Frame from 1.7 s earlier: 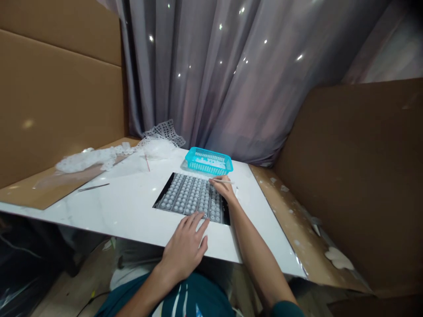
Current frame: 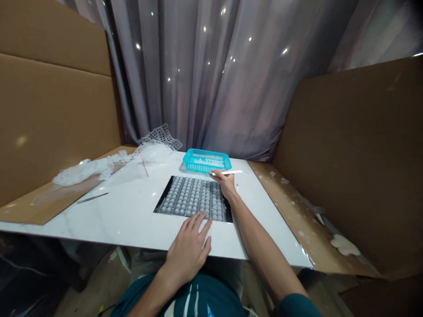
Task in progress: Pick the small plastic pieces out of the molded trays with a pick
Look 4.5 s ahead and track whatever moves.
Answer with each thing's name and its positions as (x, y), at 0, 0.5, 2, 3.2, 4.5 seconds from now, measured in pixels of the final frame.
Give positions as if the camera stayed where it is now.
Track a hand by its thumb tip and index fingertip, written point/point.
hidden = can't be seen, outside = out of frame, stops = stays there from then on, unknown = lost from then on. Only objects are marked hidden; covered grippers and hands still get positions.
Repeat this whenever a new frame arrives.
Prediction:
slim metal pick: (227, 173) (224, 176) (217, 182) (227, 174) (225, 174)
right hand: (215, 170)/(216, 172) (212, 173)/(215, 175) (210, 181)/(210, 182) (215, 174)/(217, 177) (213, 172)/(215, 178)

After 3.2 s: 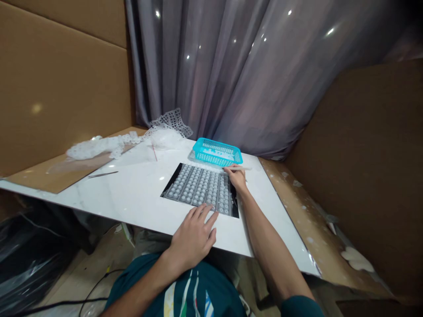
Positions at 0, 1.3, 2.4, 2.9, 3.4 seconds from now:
slim metal pick: (237, 168) (235, 167) (231, 168) (223, 172) hidden

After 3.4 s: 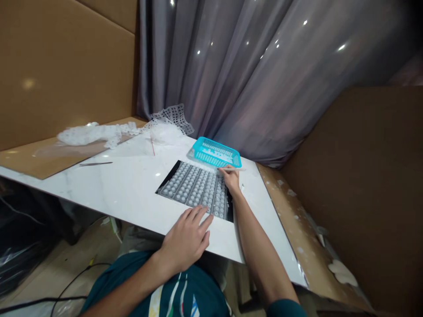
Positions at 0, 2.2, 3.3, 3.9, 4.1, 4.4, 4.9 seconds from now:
slim metal pick: hidden (226, 169) hidden (217, 194) (218, 194) (216, 197) (214, 211)
left hand: (209, 232)/(215, 215) (209, 231)/(215, 215) (209, 231)/(215, 215) (203, 231)/(208, 214) stops

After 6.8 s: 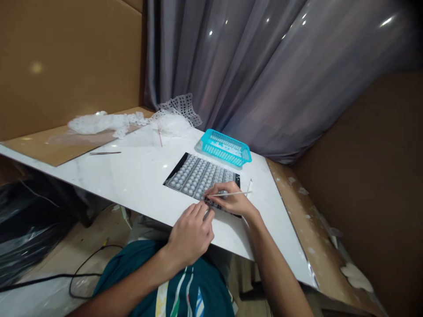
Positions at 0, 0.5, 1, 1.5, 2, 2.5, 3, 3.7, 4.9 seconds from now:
slim metal pick: (229, 195) (227, 200) (228, 191) (222, 196) (220, 199) (223, 190) stops
right hand: (209, 198)/(211, 200) (207, 201)/(210, 203) (208, 192)/(207, 194) (203, 198)/(203, 200) (202, 198)/(200, 199) (204, 190)/(205, 193) (203, 197)/(204, 198) (203, 190)/(202, 193) (203, 196)/(203, 198)

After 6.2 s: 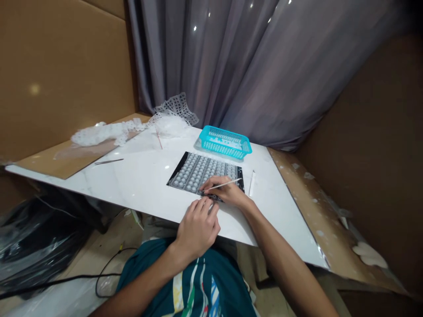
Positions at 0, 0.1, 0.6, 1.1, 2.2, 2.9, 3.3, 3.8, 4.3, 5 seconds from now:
slim metal pick: (223, 185) (223, 185) (228, 179) (223, 184) (228, 178) (225, 184) (223, 186) (231, 177) (231, 181) (230, 177)
right hand: (205, 190)/(203, 192) (205, 190)/(203, 191) (208, 184)/(209, 186) (206, 191)/(206, 193) (208, 183)/(210, 185) (208, 188)/(209, 190) (206, 187)/(204, 189) (212, 185)/(215, 187) (213, 189)/(215, 190) (211, 182)/(215, 185)

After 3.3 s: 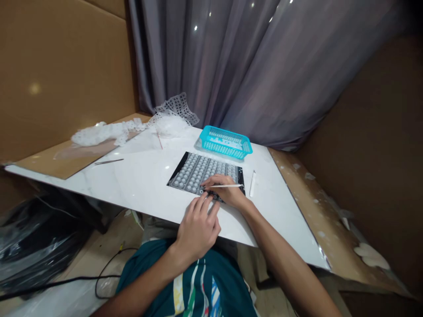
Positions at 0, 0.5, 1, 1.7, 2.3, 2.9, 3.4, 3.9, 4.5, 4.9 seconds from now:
slim metal pick: (223, 186) (231, 178) (232, 181) (231, 177) (233, 178) (229, 184) (229, 176) (226, 179) (222, 189) (232, 173)
right hand: (206, 187)/(205, 189) (213, 185)/(216, 187) (213, 189)/(215, 190) (212, 183)/(215, 186) (214, 185)/(217, 187) (213, 186)/(211, 187) (211, 179)/(215, 183) (208, 183)/(210, 185) (208, 185)/(205, 188) (214, 174)/(218, 178)

